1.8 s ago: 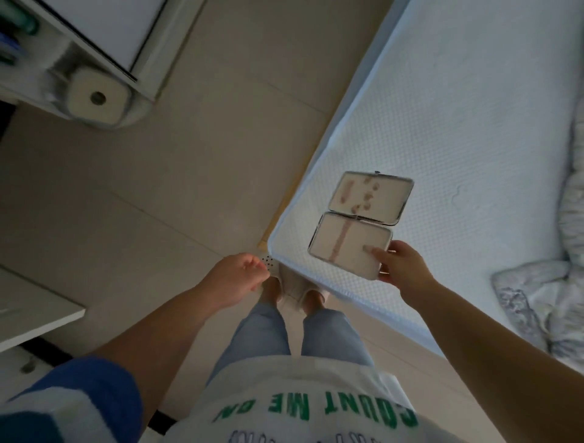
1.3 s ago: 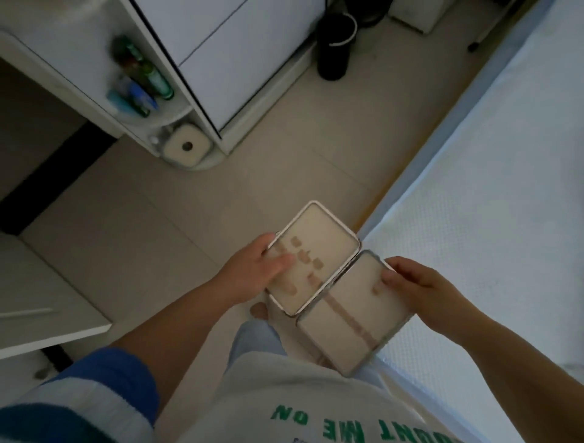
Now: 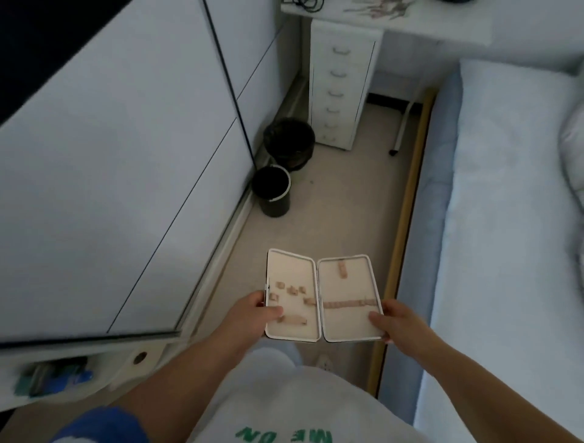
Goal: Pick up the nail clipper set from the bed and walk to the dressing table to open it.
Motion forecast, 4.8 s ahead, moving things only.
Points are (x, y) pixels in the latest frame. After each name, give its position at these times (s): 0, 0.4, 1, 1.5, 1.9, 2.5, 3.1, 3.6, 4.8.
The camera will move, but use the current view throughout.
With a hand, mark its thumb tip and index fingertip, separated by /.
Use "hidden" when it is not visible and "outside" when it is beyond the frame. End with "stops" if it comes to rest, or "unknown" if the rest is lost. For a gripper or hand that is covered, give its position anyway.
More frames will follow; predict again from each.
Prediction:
hinged manicure case with beige lining: (319, 300) (342, 144) (376, 47) outside outside (371, 25) (461, 31) (477, 25) (477, 16)
left hand: (281, 308)/(288, 296) (310, 149)/(318, 140) (350, 64)/(355, 55) (335, 24)/(335, 27) outside/(358, 7) (371, 47)/(369, 42) (443, 49)/(447, 45) (454, 44)/(450, 40) (443, 45)/(438, 33)
right hand: (367, 308)/(362, 305) (373, 182)/(372, 178) (403, 68)/(399, 74) (382, 15)/(382, 7) outside (373, 22)/(368, 23) (449, 21)/(449, 20) (470, 24)/(470, 17) (459, 29)/(446, 29)

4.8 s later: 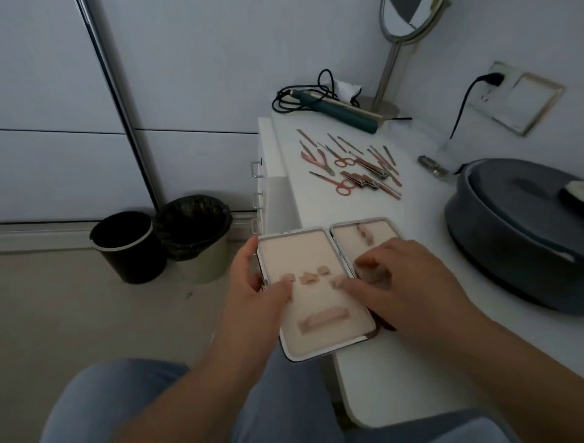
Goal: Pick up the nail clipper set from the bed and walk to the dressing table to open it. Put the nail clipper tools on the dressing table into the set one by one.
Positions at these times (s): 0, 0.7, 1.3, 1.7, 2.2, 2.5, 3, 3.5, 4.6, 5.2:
hinged manicure case with beige lining: (347, 279) (366, 249) (361, 248) stops
rose-gold cuticle nipper: (318, 161) (318, 161) (318, 161) (318, 161) (324, 165) (322, 181) (321, 201) (328, 217) (441, 287) (410, 289)
left hand: (288, 276)/(268, 229) (335, 253)/(350, 226) (339, 248)/(351, 230) (334, 243)/(348, 225) (350, 264)/(364, 244) (339, 277)/(354, 253) (339, 222)/(340, 209) (321, 212)/(333, 219) (391, 331)/(379, 238) (372, 288)/(382, 274)
right hand: (338, 281)/(347, 262) (369, 245)/(344, 239) (359, 201)/(345, 196) (312, 153)/(317, 162) (331, 166)/(334, 169) (315, 177)/(318, 183) (318, 205)/(311, 203) (349, 239)/(337, 231) (460, 307)/(463, 270) (430, 316)/(432, 278)

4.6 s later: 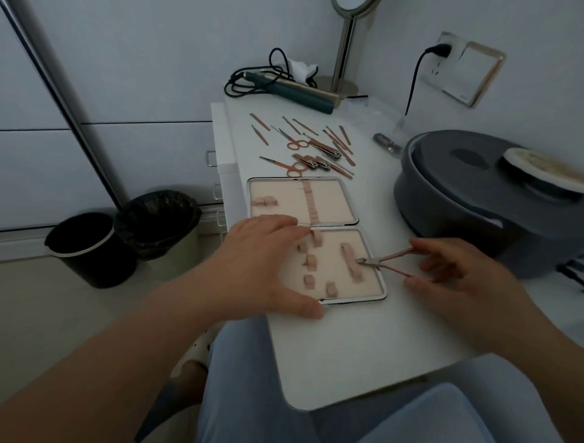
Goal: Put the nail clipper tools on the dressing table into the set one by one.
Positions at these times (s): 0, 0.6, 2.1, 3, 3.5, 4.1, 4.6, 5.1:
rose-gold cuticle nipper: (385, 263) (350, 268) (332, 268) (332, 255) (331, 266) stops
small rose-gold scissors: (287, 167) (287, 167) (287, 167) (287, 167) (287, 167) (287, 167) (265, 164) (260, 167)
left hand: (328, 312)/(320, 219) (310, 270)/(321, 255) (316, 266)/(320, 263) (318, 253)/(325, 248) (272, 241)/(282, 235) stops
right hand: (402, 281)/(402, 244) (368, 293)/(368, 255) (352, 287)/(335, 247) (335, 263)/(326, 249) (340, 277)/(332, 259) (291, 156)/(290, 155) (278, 170)/(280, 170) (264, 177)/(286, 167)

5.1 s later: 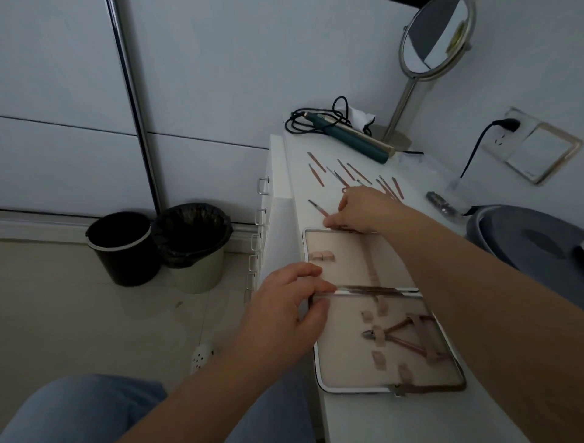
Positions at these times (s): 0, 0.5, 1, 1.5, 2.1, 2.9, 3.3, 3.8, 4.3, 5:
small rose-gold scissors: (328, 216) (339, 179) (339, 257) (352, 274) (316, 297) (350, 317) stops
left hand: (326, 295)/(339, 287) (339, 286)/(341, 264) (316, 254)/(329, 258) (355, 285)/(357, 269) (310, 296)/(317, 292) (352, 315)/(354, 306) (350, 312)/(342, 294) (329, 277)/(333, 272) (326, 286)/(338, 285) (323, 285)/(332, 281)
right hand: (321, 221)/(342, 213) (328, 183)/(334, 191) (343, 243)/(338, 260) (390, 249)/(395, 274) (401, 290)/(400, 294) (401, 293)/(400, 299) (402, 296)/(398, 300) (406, 272)/(406, 278) (349, 188)/(361, 196) (342, 195)/(365, 191)

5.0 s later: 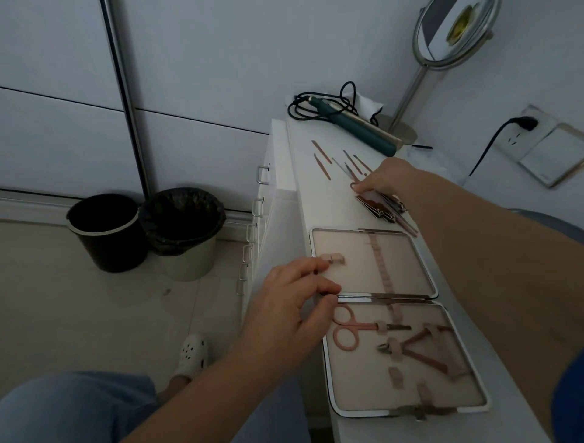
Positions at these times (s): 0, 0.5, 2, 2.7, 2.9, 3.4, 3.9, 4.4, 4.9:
small rose-gold scissors: (357, 181) (367, 167) (365, 321) (332, 362) (332, 366) (369, 368) (372, 373) stops
left hand: (337, 293)/(345, 288) (338, 296)/(345, 289) (379, 344)/(372, 324) (339, 377)/(341, 364) (343, 380)/(346, 368) (377, 370)/(376, 367) (389, 382)/(380, 354) (343, 323)/(357, 313) (341, 324)/(357, 318)
right hand: (350, 190)/(374, 186) (354, 177)/(360, 173) (414, 298)/(412, 331) (451, 330)/(442, 328) (453, 332)/(441, 328) (444, 335)/(432, 336) (428, 330)/(425, 338) (408, 249)/(407, 247) (414, 221)/(413, 227)

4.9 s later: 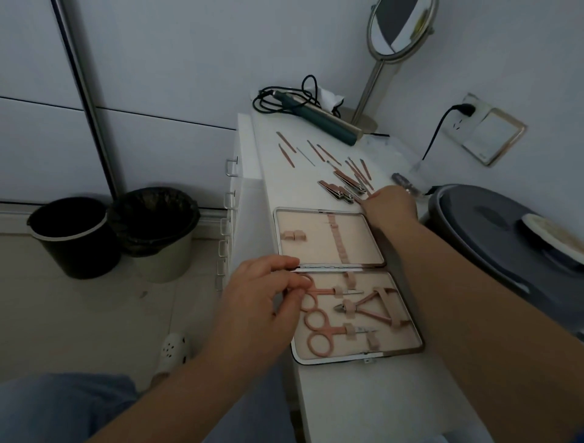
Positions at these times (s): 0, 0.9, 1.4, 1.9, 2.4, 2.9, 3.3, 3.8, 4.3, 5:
flat rose-gold nail file: (358, 199) (354, 184) (309, 259) (362, 302) (408, 339) (396, 345) (387, 343) stops
left hand: (301, 288)/(316, 282) (304, 283)/(319, 282) (318, 260)/(328, 271) (363, 300)/(364, 330) (367, 345)/(362, 316) (363, 343)/(360, 326) (371, 354)/(371, 339) (369, 355)/(373, 339) (361, 326)/(366, 301) (307, 285)/(313, 265)
right hand: (371, 200)/(371, 206) (357, 192)/(356, 202) (319, 290)/(311, 292) (361, 307)/(355, 298) (434, 331)/(435, 339) (414, 344)/(411, 353) (400, 343)/(392, 348) (399, 342)/(383, 345) (406, 314)/(395, 316) (350, 189)/(346, 180)

